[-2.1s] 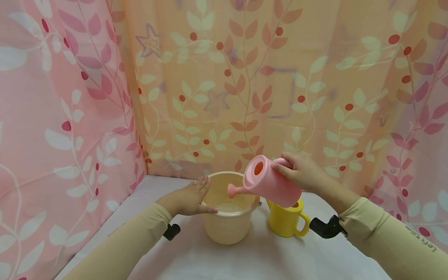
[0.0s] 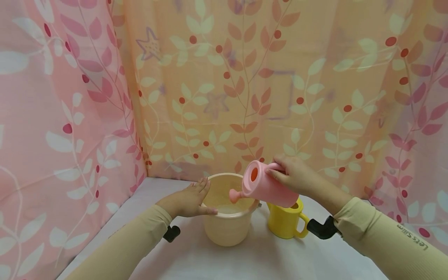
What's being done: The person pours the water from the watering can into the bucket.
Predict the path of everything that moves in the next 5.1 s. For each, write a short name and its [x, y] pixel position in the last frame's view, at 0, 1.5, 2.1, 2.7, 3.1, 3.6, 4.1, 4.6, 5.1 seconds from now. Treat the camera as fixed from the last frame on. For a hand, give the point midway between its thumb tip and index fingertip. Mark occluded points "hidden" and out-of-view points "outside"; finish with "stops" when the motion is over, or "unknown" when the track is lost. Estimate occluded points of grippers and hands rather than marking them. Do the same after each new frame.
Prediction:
pink watering can: [269, 184] [270, 182] [269, 182] [268, 181] [266, 180] [261, 182] [255, 182] stops
right hand: [270, 176] [268, 174] [266, 174] [262, 174] [260, 173] [253, 172] [249, 172] stops

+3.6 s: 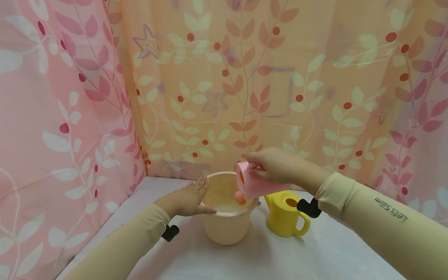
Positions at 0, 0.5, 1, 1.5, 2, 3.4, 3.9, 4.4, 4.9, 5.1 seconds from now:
pink watering can: [260, 181] [254, 181] [254, 180] [254, 180] [254, 180] [250, 181] [265, 178] [275, 184] [283, 186] [296, 184]
right hand: [251, 171] [247, 171] [248, 171] [246, 172] [245, 172] [248, 176] [266, 174] [281, 172] [303, 176] [319, 177]

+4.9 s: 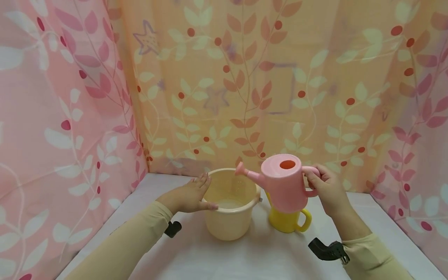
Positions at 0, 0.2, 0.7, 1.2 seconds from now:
pink watering can: [285, 184] [297, 182] [348, 197] [352, 220]
right hand: [305, 173] [321, 174] [379, 203] [382, 227]

